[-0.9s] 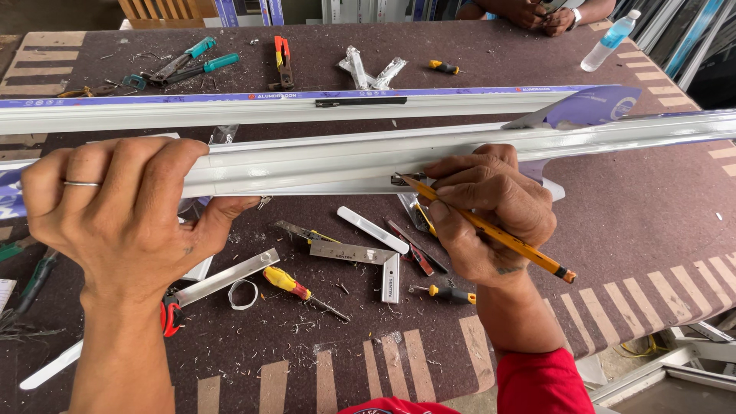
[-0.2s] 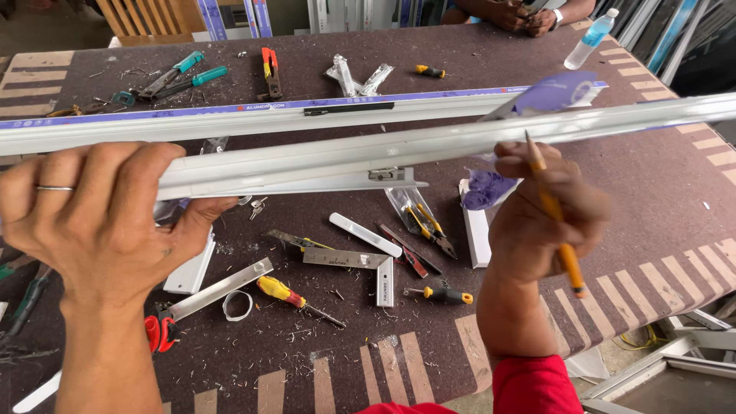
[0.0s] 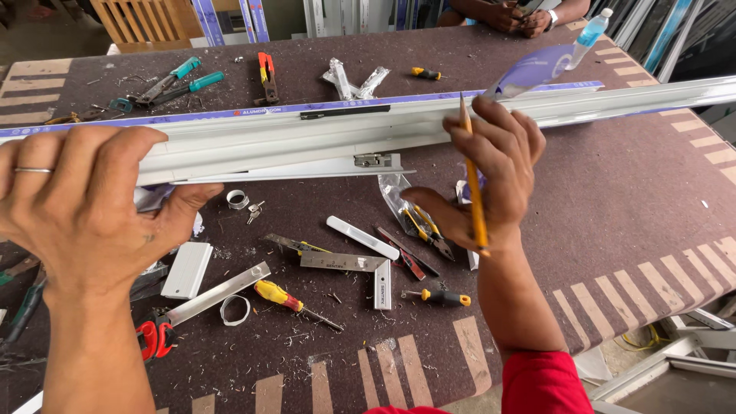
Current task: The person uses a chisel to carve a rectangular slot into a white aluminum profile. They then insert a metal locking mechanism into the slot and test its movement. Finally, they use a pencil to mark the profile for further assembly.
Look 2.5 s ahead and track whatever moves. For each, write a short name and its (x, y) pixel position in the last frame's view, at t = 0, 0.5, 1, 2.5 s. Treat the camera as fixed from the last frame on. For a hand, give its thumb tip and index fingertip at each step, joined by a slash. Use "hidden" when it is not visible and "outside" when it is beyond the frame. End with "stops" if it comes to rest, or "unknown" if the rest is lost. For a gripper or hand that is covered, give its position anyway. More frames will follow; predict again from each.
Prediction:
long white aluminum profile with lock: (351, 140) (335, 106) (339, 90) (341, 84)
orange pencil: (474, 178) (442, 174) (402, 159) (507, 136)
left hand: (213, 173)/(149, 149) (195, 145)/(118, 113) (179, 144)/(108, 111) (162, 138)/(89, 93)
right hand: (403, 191)/(458, 135) (385, 153)/(447, 135) (327, 126)/(429, 123) (440, 110)/(448, 111)

